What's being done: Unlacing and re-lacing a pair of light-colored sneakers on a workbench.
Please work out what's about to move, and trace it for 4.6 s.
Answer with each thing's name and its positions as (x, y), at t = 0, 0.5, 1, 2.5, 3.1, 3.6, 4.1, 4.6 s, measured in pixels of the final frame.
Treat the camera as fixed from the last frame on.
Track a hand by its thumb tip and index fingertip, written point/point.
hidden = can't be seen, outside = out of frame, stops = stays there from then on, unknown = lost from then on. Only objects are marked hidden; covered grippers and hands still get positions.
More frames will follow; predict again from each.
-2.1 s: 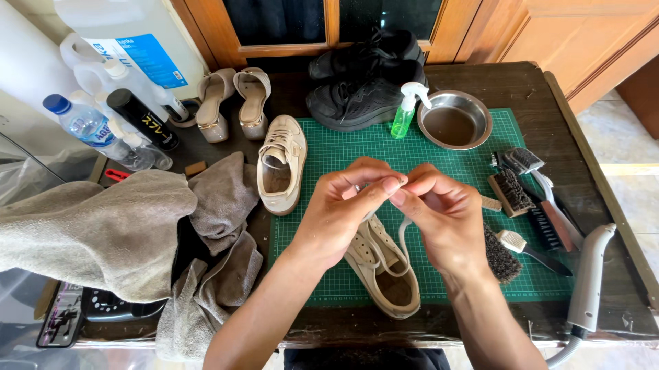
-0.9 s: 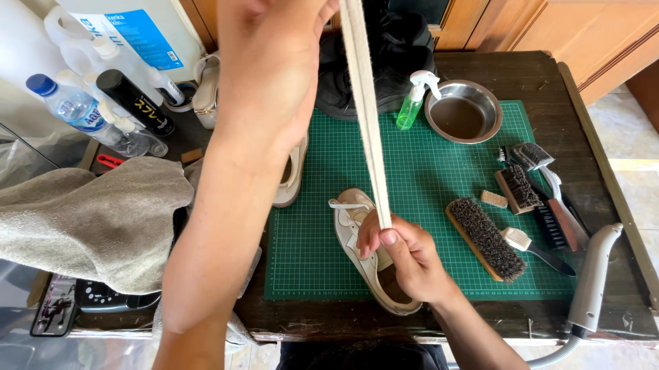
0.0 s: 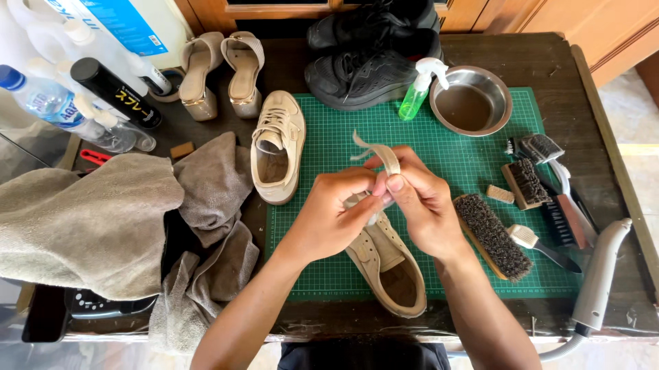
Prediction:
beige low-top sneaker: (383, 258) (383, 258) (379, 260) (368, 249) (355, 231) (355, 231) (360, 240) (358, 237)
flat cream shoelace: (387, 159) (377, 178) (360, 186) (386, 277) (347, 267) (380, 258) (350, 235) (355, 219)
left hand: (388, 194)/(386, 213) (383, 191)/(385, 214) (370, 185)/(378, 200) outside (376, 334)/(374, 328) (417, 358)/(421, 349) (346, 217)/(349, 208) (351, 223)/(342, 223)
right hand: (393, 177)/(374, 195) (395, 186)/(365, 172) (351, 179)/(353, 193) (384, 154)/(361, 180) (378, 284)/(349, 252) (396, 215)/(383, 225) (354, 227)/(365, 232) (372, 215)/(370, 225)

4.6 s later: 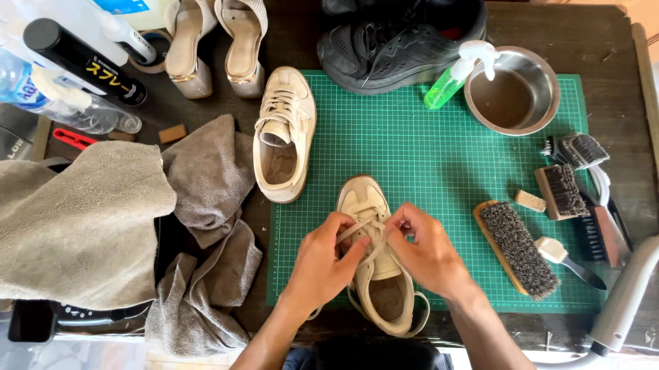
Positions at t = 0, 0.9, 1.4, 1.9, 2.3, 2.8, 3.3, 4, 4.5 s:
beige low-top sneaker: (375, 257) (395, 268) (398, 269) (394, 269) (388, 272) stops
flat cream shoelace: (371, 234) (456, 245) (426, 243) (398, 233) (396, 235) (383, 248) (346, 228) (381, 161) (350, 213)
left hand: (367, 241)/(356, 240) (398, 259)/(376, 241) (408, 235)/(388, 238) (382, 233)/(368, 252) (380, 237)/(370, 254) (330, 257)/(309, 283) (285, 260)/(270, 243) (310, 268)/(312, 262) (341, 277)/(345, 279)
right hand: (390, 229)/(387, 239) (595, 298)/(579, 265) (460, 264)/(459, 242) (415, 245)/(417, 257) (414, 245)/(423, 258) (424, 244)/(427, 218) (378, 223)/(357, 196) (421, 161)/(411, 134) (394, 191)/(392, 162)

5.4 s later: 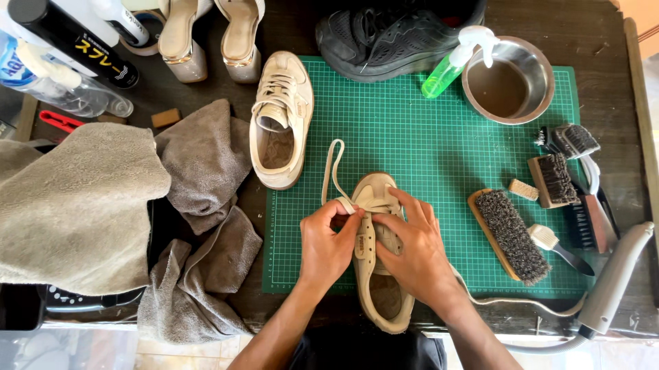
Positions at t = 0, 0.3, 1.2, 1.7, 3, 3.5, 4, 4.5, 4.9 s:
beige low-top sneaker: (378, 255) (378, 256) (381, 259) (383, 258) (363, 248) (357, 238) (357, 238) (354, 234) (352, 240)
flat cream shoelace: (340, 192) (337, 190) (330, 172) (333, 175) (398, 227) (351, 199) (354, 204) (351, 203) (342, 204)
left hand: (362, 210)/(359, 221) (365, 214)/(362, 227) (371, 242)/(353, 190) (371, 245)/(351, 191) (341, 226)/(329, 170) (318, 196)/(299, 165) (343, 216)/(331, 229) (339, 211)/(335, 222) (325, 224)/(321, 225)
right hand: (379, 242)/(373, 225) (378, 243)/(371, 223) (368, 229)/(370, 233) (375, 233)/(384, 238) (545, 263)/(544, 269) (380, 214)/(378, 213) (379, 221)/(380, 217) (357, 215)/(357, 200) (362, 212)/(356, 205)

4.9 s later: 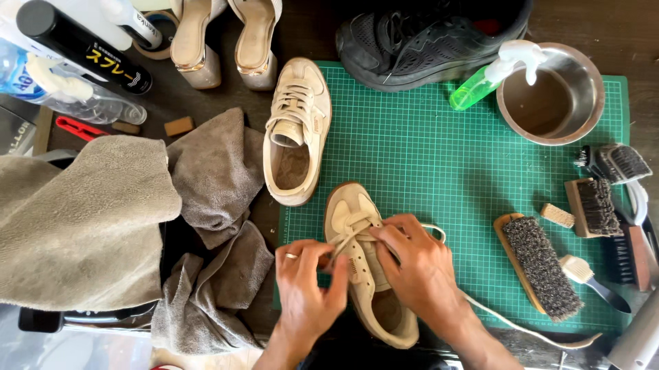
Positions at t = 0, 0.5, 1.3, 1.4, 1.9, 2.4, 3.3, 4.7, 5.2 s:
beige low-top sneaker: (368, 267) (372, 270) (387, 287) stops
flat cream shoelace: (358, 232) (361, 238) (403, 256) (402, 255) (403, 261) (403, 259) (402, 249) (394, 251) (404, 260)
left hand: (339, 254)/(335, 255) (355, 269)/(349, 251) (404, 276)/(388, 240) (391, 264)/(381, 243) (383, 256)/(387, 235) (383, 238)/(380, 244) (398, 248)/(390, 253) (380, 245)/(381, 250) (384, 246)/(385, 248)
right hand: (379, 240)/(373, 232) (388, 255)/(382, 250) (439, 273)/(443, 277) (436, 273)/(440, 279) (449, 296)/(456, 295) (411, 274)/(413, 276) (404, 257)/(418, 258) (405, 266)/(405, 256) (401, 275)/(413, 270)

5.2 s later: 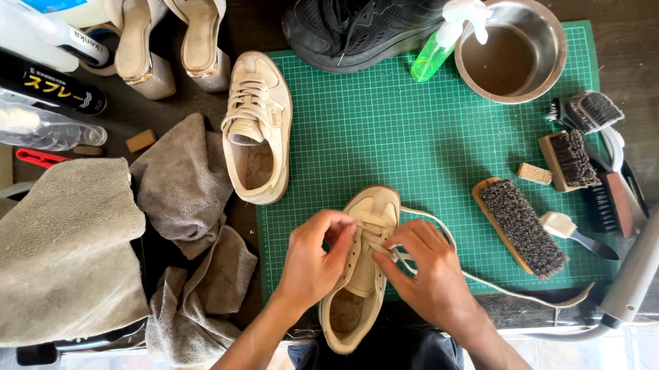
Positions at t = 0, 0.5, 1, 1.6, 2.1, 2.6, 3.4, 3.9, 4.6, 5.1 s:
beige low-top sneaker: (360, 269) (364, 279) (378, 286) (374, 281) (379, 282) (375, 276) (374, 275) (365, 279) (362, 274) (358, 275)
flat cream shoelace: (375, 241) (444, 234) (382, 237) (375, 237) (389, 251) (379, 241) (375, 242) (377, 243) (381, 247) (383, 238)
left hand: (353, 229)/(354, 231) (365, 263)/(364, 214) (358, 249)/(364, 207) (353, 247)/(355, 206) (351, 242)/(360, 217) (356, 246)/(367, 230) (350, 239)/(355, 220) (343, 243)/(352, 230) (363, 225)/(359, 225) (340, 250)/(343, 236)
right hand: (375, 256)/(386, 249) (381, 241)/(389, 250) (400, 262)/(404, 266) (390, 258)/(394, 257) (415, 291)/(419, 294) (388, 262)/(402, 275) (388, 266)/(404, 281) (394, 248)/(389, 245) (386, 239)/(380, 226) (418, 237)/(410, 224)

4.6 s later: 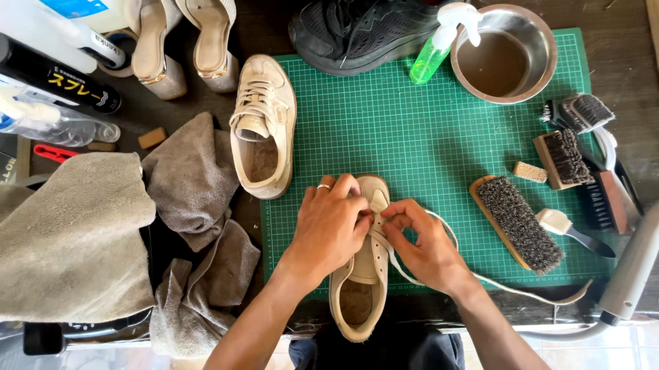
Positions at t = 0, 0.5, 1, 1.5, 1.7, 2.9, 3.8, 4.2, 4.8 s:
beige low-top sneaker: (364, 259) (360, 257) (369, 294) (369, 294) (369, 294) (372, 256) (372, 258) (369, 265) (369, 265)
flat cream shoelace: (382, 237) (384, 228) (438, 224) (473, 256) (452, 209) (414, 183) (410, 183) (403, 185) (380, 224)
left hand: (366, 216)/(361, 217) (343, 238)/(346, 224) (402, 196)/(407, 216) (463, 268)/(432, 273) (433, 196)/(409, 213) (376, 232)/(376, 224) (378, 232)/(377, 230) (366, 232)/(357, 247) (334, 240)/(331, 245)
right hand: (387, 230)/(382, 217) (418, 228)/(411, 216) (481, 258)/(483, 252) (489, 256)/(486, 251) (494, 249)/(491, 249) (390, 221)/(398, 231) (379, 240)/(382, 221) (384, 242)/(380, 232) (396, 245)/(405, 238)

